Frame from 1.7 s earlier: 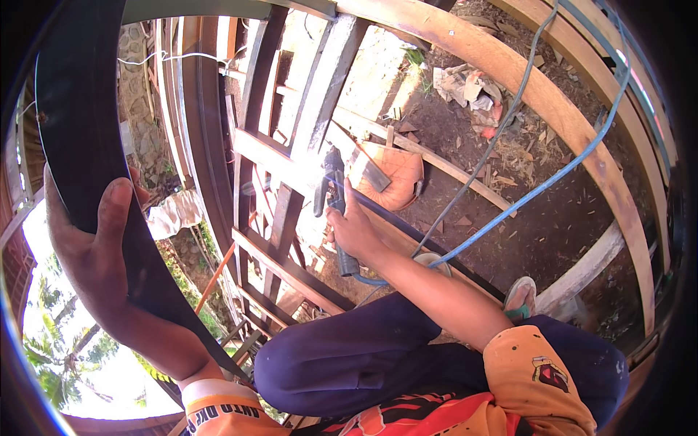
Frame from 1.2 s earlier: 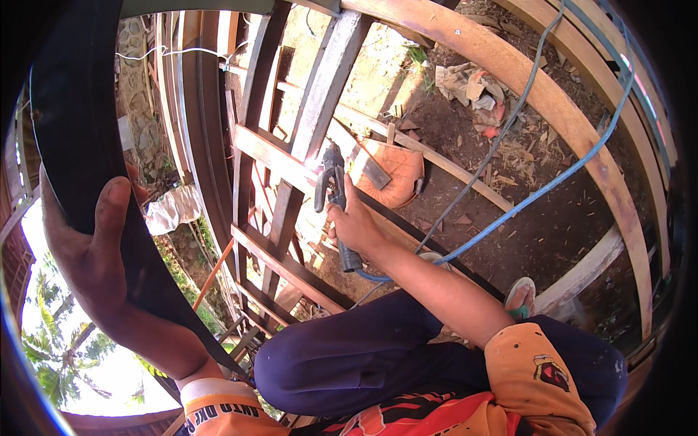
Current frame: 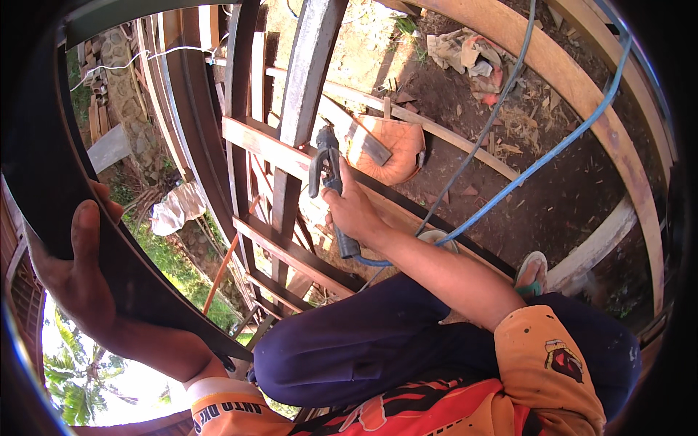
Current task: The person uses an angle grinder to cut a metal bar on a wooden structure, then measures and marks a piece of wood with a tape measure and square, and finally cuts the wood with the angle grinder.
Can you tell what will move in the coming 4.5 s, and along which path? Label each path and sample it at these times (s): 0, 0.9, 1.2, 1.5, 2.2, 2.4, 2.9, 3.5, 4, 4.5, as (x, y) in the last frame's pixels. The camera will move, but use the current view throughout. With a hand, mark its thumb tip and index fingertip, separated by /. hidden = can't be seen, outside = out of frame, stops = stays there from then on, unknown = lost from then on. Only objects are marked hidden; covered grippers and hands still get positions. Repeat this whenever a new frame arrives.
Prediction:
black welding electrode holder with blue cable: (333, 187) (330, 180) (330, 183) (342, 176) (330, 184) (329, 185) (330, 182) (330, 177) (327, 173) hidden
left hand: (85, 202)/(70, 180) (89, 199)/(65, 176) (90, 200)/(69, 176) (86, 197)/(70, 176) (83, 206)/(72, 185) (85, 205)/(70, 183) (91, 204)/(67, 177) (91, 206)/(65, 176) (99, 193)/(61, 166) (117, 137)/(81, 122)
right hand: (326, 193)/(345, 163) (325, 192)/(340, 152) (321, 196)/(342, 163) (331, 184)/(354, 155) (324, 193)/(344, 160) (322, 193)/(343, 162) (324, 191)/(341, 161) (323, 188)/(338, 155) (318, 188)/(337, 150) unknown

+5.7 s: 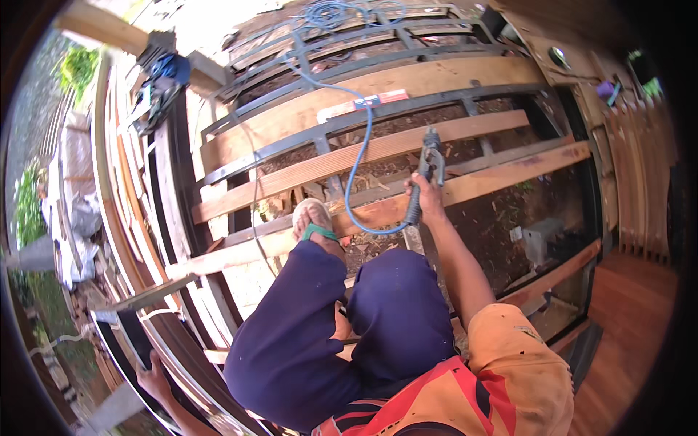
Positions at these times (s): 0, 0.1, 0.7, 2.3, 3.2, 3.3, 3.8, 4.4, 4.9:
black welding electrode holder with blue cable: (425, 174) (428, 176) (363, 54) outside hidden hidden hidden hidden outside
left hand: (153, 350)/(143, 356) (153, 352)/(141, 356) (182, 367)/(166, 373) (246, 267)/(263, 269) (89, 121)/(99, 125) (54, 101)/(60, 103) unknown
right hand: (416, 173)/(415, 172) (415, 172)/(417, 172) (348, 50)/(351, 58) outside unknown

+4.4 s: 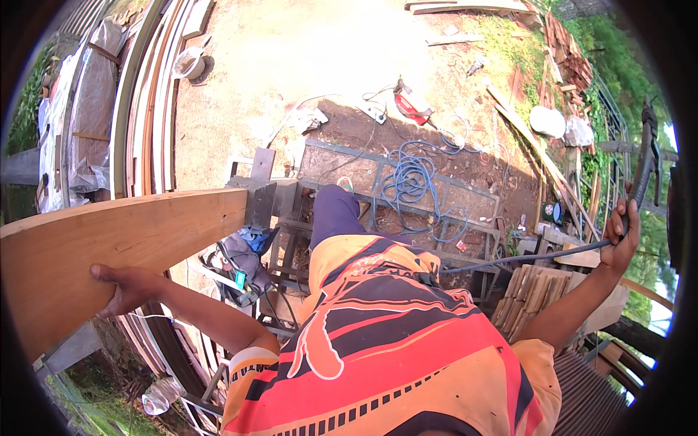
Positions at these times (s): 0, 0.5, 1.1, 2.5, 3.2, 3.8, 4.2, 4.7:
black welding electrode holder with blue cable: (643, 169) (351, 20) (311, 60) hidden hidden hidden hidden (307, 54)
left hand: (91, 264)/(91, 300) (118, 321)/(126, 359) (316, 186)/(321, 211) (380, 127)/(380, 132) (372, 90)/(369, 89) (348, 33)/(363, 34) (365, 18)/(372, 22) (385, 27)/(386, 26)
right hand: (633, 203)/(627, 182) (365, 26)/(366, 29) (312, 57)/(317, 61) (306, 130)/(306, 135) (288, 160)/(290, 167) (337, 138)/(337, 143) (375, 93)/(373, 98) (415, 45)/(416, 50)

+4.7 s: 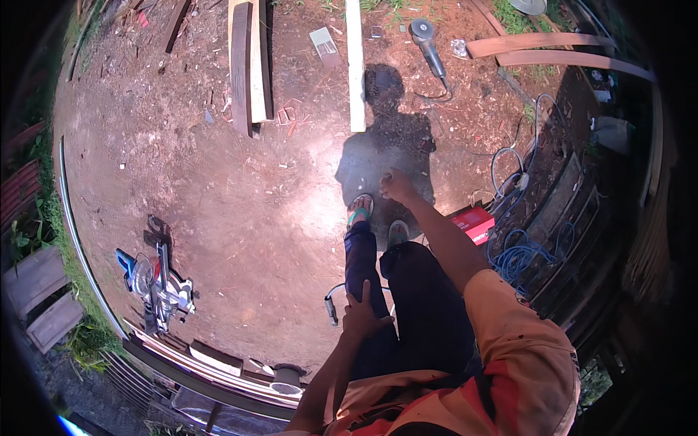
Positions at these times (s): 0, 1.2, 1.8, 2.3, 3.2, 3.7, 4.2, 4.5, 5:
grey rectangular metal tube: (354, 60) (440, 156) (401, 325) (474, 420) (527, 392) (519, 320) (526, 287) (550, 304) (569, 302)
left hand: (393, 321)/(366, 281) (367, 169)/(364, 137) (409, 297)/(427, 283) (432, 423)/(451, 421) (481, 427)/(499, 410) (492, 369)/(506, 349) (537, 319)/(518, 305) (558, 331)/(552, 313) (576, 328)/(577, 308)
right hand: (381, 180)/(386, 172) (467, 91)/(448, 105) (470, 408)/(470, 405) outside (358, 366)/(358, 368) (371, 378)/(364, 373) (431, 393)/(425, 389) (454, 394)/(448, 391) (484, 397)/(479, 395)

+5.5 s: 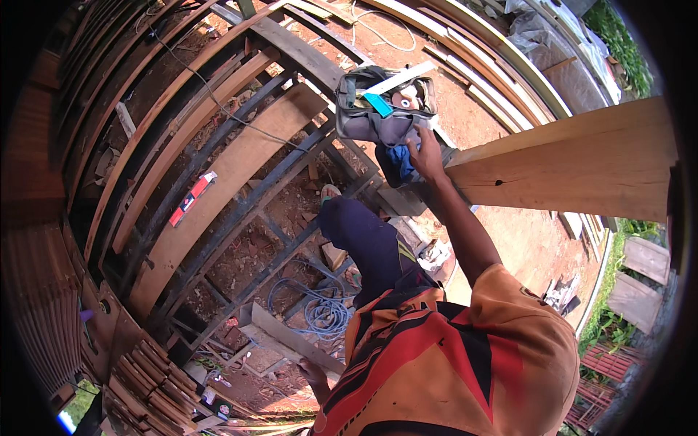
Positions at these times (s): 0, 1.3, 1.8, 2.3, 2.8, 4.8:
grey rectangular metal tube: (297, 341) (295, 323) (295, 311) (222, 320) (147, 343) (43, 246)
orange and blue tape measure: hidden hidden (407, 102) (445, 62) (209, 90) (117, 118)
left hand: (299, 360)/(306, 355) (300, 341)/(299, 334) (302, 327)/(296, 321) (242, 340)/(232, 337) (157, 350)/(163, 347) (33, 262)/(35, 257)
right hand: (404, 143)/(413, 124) (399, 116)/(400, 118) (413, 99)/(416, 104) (452, 62)/(457, 70) (217, 76)/(217, 83) (113, 130)/(122, 117)

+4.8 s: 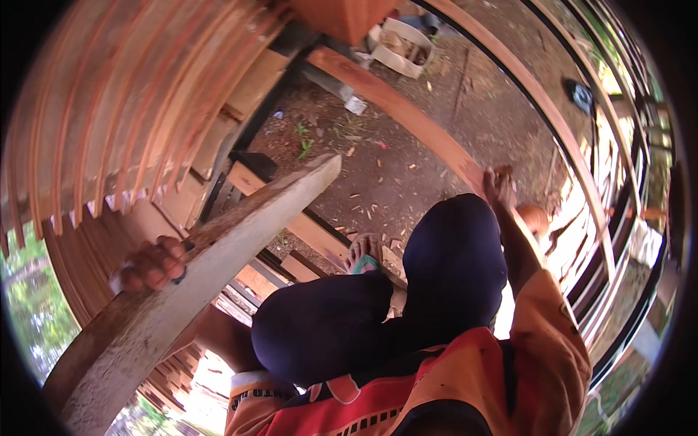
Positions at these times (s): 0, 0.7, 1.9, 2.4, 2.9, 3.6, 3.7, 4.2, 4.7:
grey rectangular metal tube: (196, 272) (211, 321) (345, 176) (364, 147) (366, 141) (343, 113) (337, 112) (325, 112) (324, 118)
orange and blue tape measure: (503, 174) (494, 168) (524, 133) hidden hidden hidden hidden hidden hidden
left hand: (139, 342)/(138, 288) outside/(149, 378) (358, 182)/(352, 174) (366, 155)/(368, 149) (339, 168)/(353, 158) (318, 140)/(330, 127) (314, 138)/(327, 124) (298, 140)/(310, 123) (300, 140)/(313, 122)
right hand: (486, 170)/(500, 173) (483, 163)/(490, 167) (528, 128)/(526, 129) (492, 110)/(491, 122) (462, 86)/(445, 112) (408, 53)/(410, 60) (413, 55)/(417, 61) (410, 44)/(415, 48) (404, 35)/(405, 37)

